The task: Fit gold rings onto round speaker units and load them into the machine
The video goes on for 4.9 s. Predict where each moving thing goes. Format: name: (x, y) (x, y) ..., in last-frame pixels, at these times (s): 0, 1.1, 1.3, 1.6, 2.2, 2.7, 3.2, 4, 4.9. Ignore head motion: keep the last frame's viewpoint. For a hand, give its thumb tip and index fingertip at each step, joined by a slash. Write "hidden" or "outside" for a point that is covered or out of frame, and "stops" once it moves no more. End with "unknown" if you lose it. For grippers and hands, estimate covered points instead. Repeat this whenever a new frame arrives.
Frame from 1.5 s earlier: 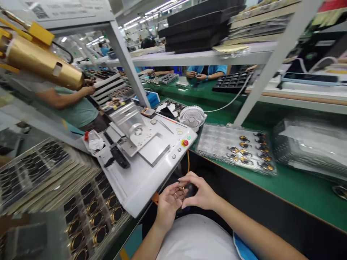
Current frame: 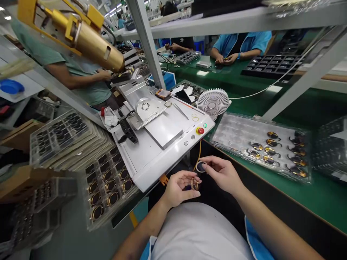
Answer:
gold ring: (195, 185) (173, 189) (179, 188) (185, 188) (183, 191) (175, 184) (176, 185) (177, 184) (172, 178)
round black speaker unit: (201, 167) (155, 172) (160, 169) (170, 163) (175, 171) (163, 189) (171, 186) (171, 183) (154, 187)
left hand: (199, 198)/(195, 177) (178, 200)/(170, 171) (185, 197)/(174, 170) (191, 197)/(185, 170) (190, 201)/(187, 179) (177, 197)/(172, 174) (179, 198)/(171, 177) (182, 196)/(172, 177) (179, 187)/(166, 165)
right hand: (201, 165)/(197, 162) (180, 134)/(189, 133) (175, 164)/(178, 162) (178, 164)/(178, 161) (181, 171)/(185, 171) (173, 187)/(183, 182) (175, 188)/(182, 179) (169, 186)/(183, 184) (170, 161)/(181, 162)

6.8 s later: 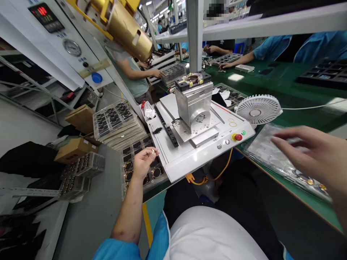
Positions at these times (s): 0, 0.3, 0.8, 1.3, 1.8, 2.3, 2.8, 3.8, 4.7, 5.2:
gold ring: (192, 78) (192, 78) (192, 76) (245, 93) (244, 146) (244, 150) (220, 182) (216, 185) (222, 197) (217, 197)
round black speaker unit: (341, 159) (341, 159) (341, 159) (341, 159) (341, 159) (341, 159) (341, 159) (339, 157) (226, 172) (221, 172)
gold ring: (153, 152) (155, 144) (172, 83) (197, 76) (197, 77) (206, 67) (206, 67) hidden hidden hidden
left hand: (155, 153)/(154, 157) (164, 151)/(158, 142) (175, 92)/(174, 92) (200, 76)/(195, 89) (203, 100)/(197, 82) (212, 174)/(212, 167) (220, 187)/(216, 173) (220, 192)/(215, 180) (223, 216)/(222, 176) (217, 214)/(218, 175)
right hand: (274, 140)/(276, 139) (202, 84)/(197, 78) (190, 82)/(189, 77) (241, 101)/(244, 95) (241, 145)/(244, 132) (238, 153)/(238, 138) (216, 199)/(217, 173) (341, 160)/(345, 162) (228, 172)/(221, 168) (225, 173)/(219, 170)

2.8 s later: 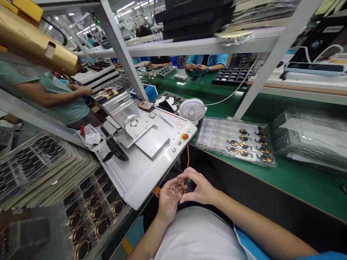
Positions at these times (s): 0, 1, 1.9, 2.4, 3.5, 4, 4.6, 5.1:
gold ring: (180, 188) (179, 191) (182, 204) (178, 207) (167, 205) (183, 201) (177, 200) (168, 194)
round black speaker unit: (244, 132) (242, 132) (175, 180) (171, 181) (161, 182) (167, 174) (171, 178) (164, 196)
left hand: (181, 193)/(177, 179) (183, 197)/(179, 185) (186, 224)/(180, 182) (181, 226)/(178, 181) (167, 216)/(163, 180) (194, 213)/(178, 178) (188, 210)/(180, 183) (173, 208)/(165, 185)
right hand: (180, 208)/(176, 180) (244, 133)/(245, 134) (182, 176)/(177, 174) (181, 178)/(175, 178) (164, 137)/(170, 136) (169, 178)/(168, 173) (173, 180)/(175, 177) (167, 194)/(176, 191)

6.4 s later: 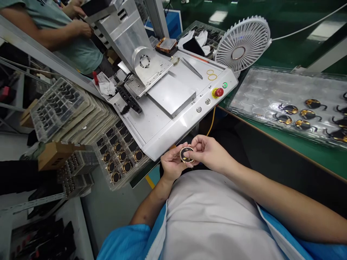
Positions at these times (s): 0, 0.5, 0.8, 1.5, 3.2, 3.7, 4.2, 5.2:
gold ring: (187, 155) (183, 149) (181, 150) (186, 147) hidden hidden hidden hidden
round black speaker unit: (187, 155) (183, 149) (181, 150) (186, 147) hidden hidden hidden hidden
gold ring: hidden hidden outside outside outside outside outside (220, 107)
gold ring: hidden hidden hidden hidden hidden (81, 129) outside hidden
left hand: (194, 167)/(180, 147) (189, 157)/(179, 141) (187, 159)/(175, 136) (196, 156)/(177, 134) (118, 151)/(116, 156) (95, 128)/(108, 134) outside (178, 118)/(176, 108)
right hand: (180, 157)/(192, 149) (177, 152)/(188, 149) (189, 91)/(199, 95) (187, 150)/(195, 152) unknown

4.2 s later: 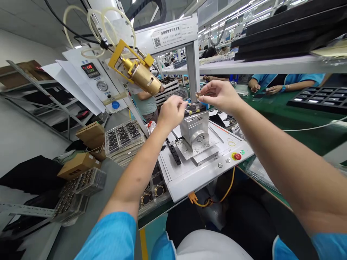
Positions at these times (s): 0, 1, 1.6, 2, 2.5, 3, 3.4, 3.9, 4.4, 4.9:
gold ring: (200, 95) (241, 168) (224, 201) (217, 203) (224, 205) (215, 202) (209, 211) (223, 217) (217, 213) (215, 205)
round black speaker unit: (342, 192) (342, 192) (342, 192) (344, 190) (290, 182) (218, 185) (207, 184) (219, 182) (223, 188) (227, 195)
gold ring: (184, 103) (198, 105) (198, 105) (198, 105) hidden hidden hidden hidden hidden hidden
left hand: (186, 104)/(184, 109) (211, 168)/(209, 160) (224, 207)/(221, 193) (220, 209)/(217, 195) (226, 213)/(223, 196) (215, 212)/(216, 187) (215, 229)/(205, 186) (233, 241)/(221, 191) (225, 231)/(225, 199) (223, 224)/(218, 194)
right hand: (195, 102)/(200, 96) (238, 169)/(240, 153) (229, 209)/(229, 188) (319, 178)/(346, 189) (291, 181)/(284, 178) (222, 175)/(226, 179) (214, 151)/(222, 152) (216, 182)/(213, 181) (221, 190)/(222, 190) (223, 195)/(229, 200)

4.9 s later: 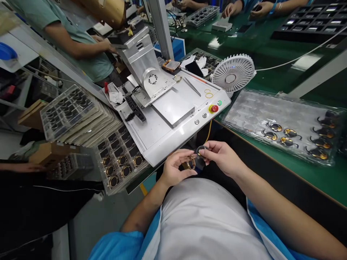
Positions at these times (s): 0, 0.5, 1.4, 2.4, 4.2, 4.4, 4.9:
gold ring: (189, 163) (189, 163) (187, 164) (182, 154) hidden hidden hidden
round black speaker unit: (201, 151) (188, 161) (185, 161) (172, 155) hidden hidden hidden
gold ring: hidden hidden hidden hidden hidden (130, 159) (103, 79)
left hand: (197, 176)/(192, 152) (193, 176)/(184, 155) (191, 176)/(181, 157) (189, 162)/(178, 143) (139, 167)/(134, 170) (133, 161)/(129, 167) (111, 83)/(113, 93)
right hand: (196, 153)/(203, 155) (185, 166)/(196, 158) (180, 166)/(192, 163) (181, 140)/(192, 142) (252, 104)/(256, 103) (189, 58)/(189, 56) (140, 33)/(137, 15)

